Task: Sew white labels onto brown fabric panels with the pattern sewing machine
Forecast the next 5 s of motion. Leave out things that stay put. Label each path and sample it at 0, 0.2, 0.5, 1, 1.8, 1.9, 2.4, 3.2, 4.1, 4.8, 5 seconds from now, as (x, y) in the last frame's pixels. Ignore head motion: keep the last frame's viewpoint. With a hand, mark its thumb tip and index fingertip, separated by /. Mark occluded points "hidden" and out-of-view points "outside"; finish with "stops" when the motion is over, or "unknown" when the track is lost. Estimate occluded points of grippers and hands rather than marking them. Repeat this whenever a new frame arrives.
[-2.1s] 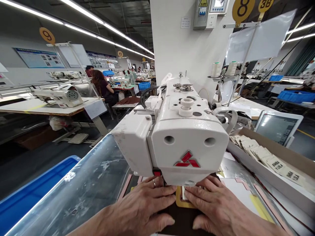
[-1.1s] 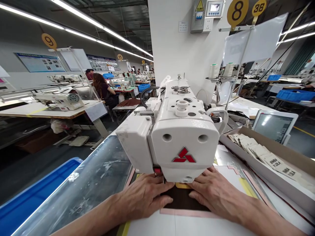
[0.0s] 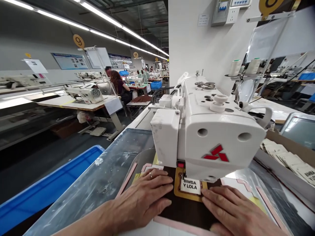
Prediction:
brown fabric panel with white label: (186, 207) (190, 208) (190, 208) (195, 206) (196, 207) (196, 206) (201, 206) (196, 205) (210, 206) (212, 194) (212, 195)
white sewing template with pink and yellow tape: (185, 224) (186, 224) (186, 222) (195, 215) (196, 217) (196, 217) (197, 219) (194, 216) (211, 225) (213, 212) (213, 214)
left hand: (166, 201)/(176, 188) (182, 207)/(187, 187) (184, 205)/(187, 189) (189, 223)/(197, 192) (196, 220)/(201, 194) (193, 216)/(199, 190) (191, 214)/(198, 191) (191, 214)/(201, 192) (183, 214)/(202, 191) (189, 198)/(196, 179) (190, 199)/(196, 178)
right hand: (210, 223)/(202, 200) (204, 219)/(197, 197) (203, 216)/(197, 195) (203, 211)/(198, 188) (206, 214)/(199, 195) (203, 215)/(198, 196) (216, 212)/(211, 200) (212, 226)/(202, 203) (250, 224)/(237, 203) (256, 229)/(240, 205) (258, 233)/(241, 209)

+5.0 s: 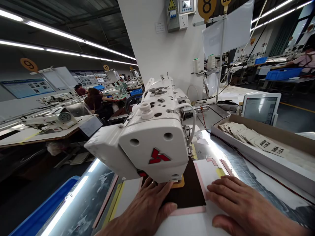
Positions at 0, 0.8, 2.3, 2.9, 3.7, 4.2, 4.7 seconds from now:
brown fabric panel with white label: (186, 193) (183, 206) outside outside outside outside outside
white sewing template with pink and yellow tape: (186, 213) (185, 233) (186, 230) stops
left hand: (170, 205)/(174, 181) (161, 235)/(166, 217) outside/(140, 234) outside outside outside outside
right hand: (216, 218)/(209, 198) (215, 215)/(208, 205) outside outside outside outside outside

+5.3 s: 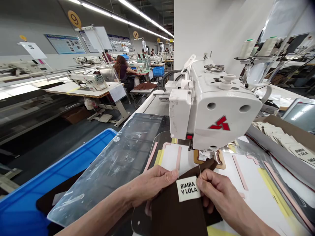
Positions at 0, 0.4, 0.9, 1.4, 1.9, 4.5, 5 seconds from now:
white sewing template with pink and yellow tape: (224, 176) (224, 176) (224, 176) (224, 176) (224, 176) (224, 176) (207, 169)
left hand: (181, 173)/(183, 197) (186, 203)/(182, 207) (182, 210)/(182, 208) (182, 195)/(178, 200) (179, 187)/(176, 189) unknown
right hand: (197, 178)/(202, 193) (197, 179)/(203, 196) (196, 180)/(201, 196) (193, 180)/(201, 196) (193, 182)/(200, 196) outside outside

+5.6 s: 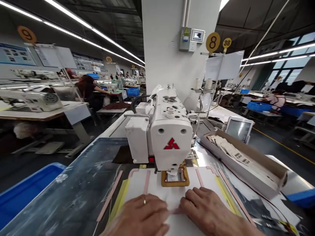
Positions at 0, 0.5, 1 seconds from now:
left hand: (163, 227)/(173, 215) (166, 222)/(174, 188) (166, 209)/(174, 184)
right hand: (184, 211)/(184, 212) (181, 211)/(174, 198) (180, 215)/(175, 194)

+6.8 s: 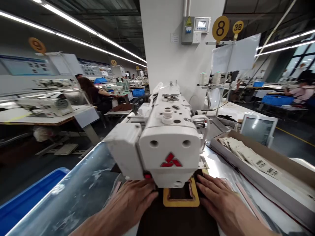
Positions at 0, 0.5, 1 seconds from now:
left hand: (156, 193)/(158, 192) (145, 169)/(142, 168) unknown

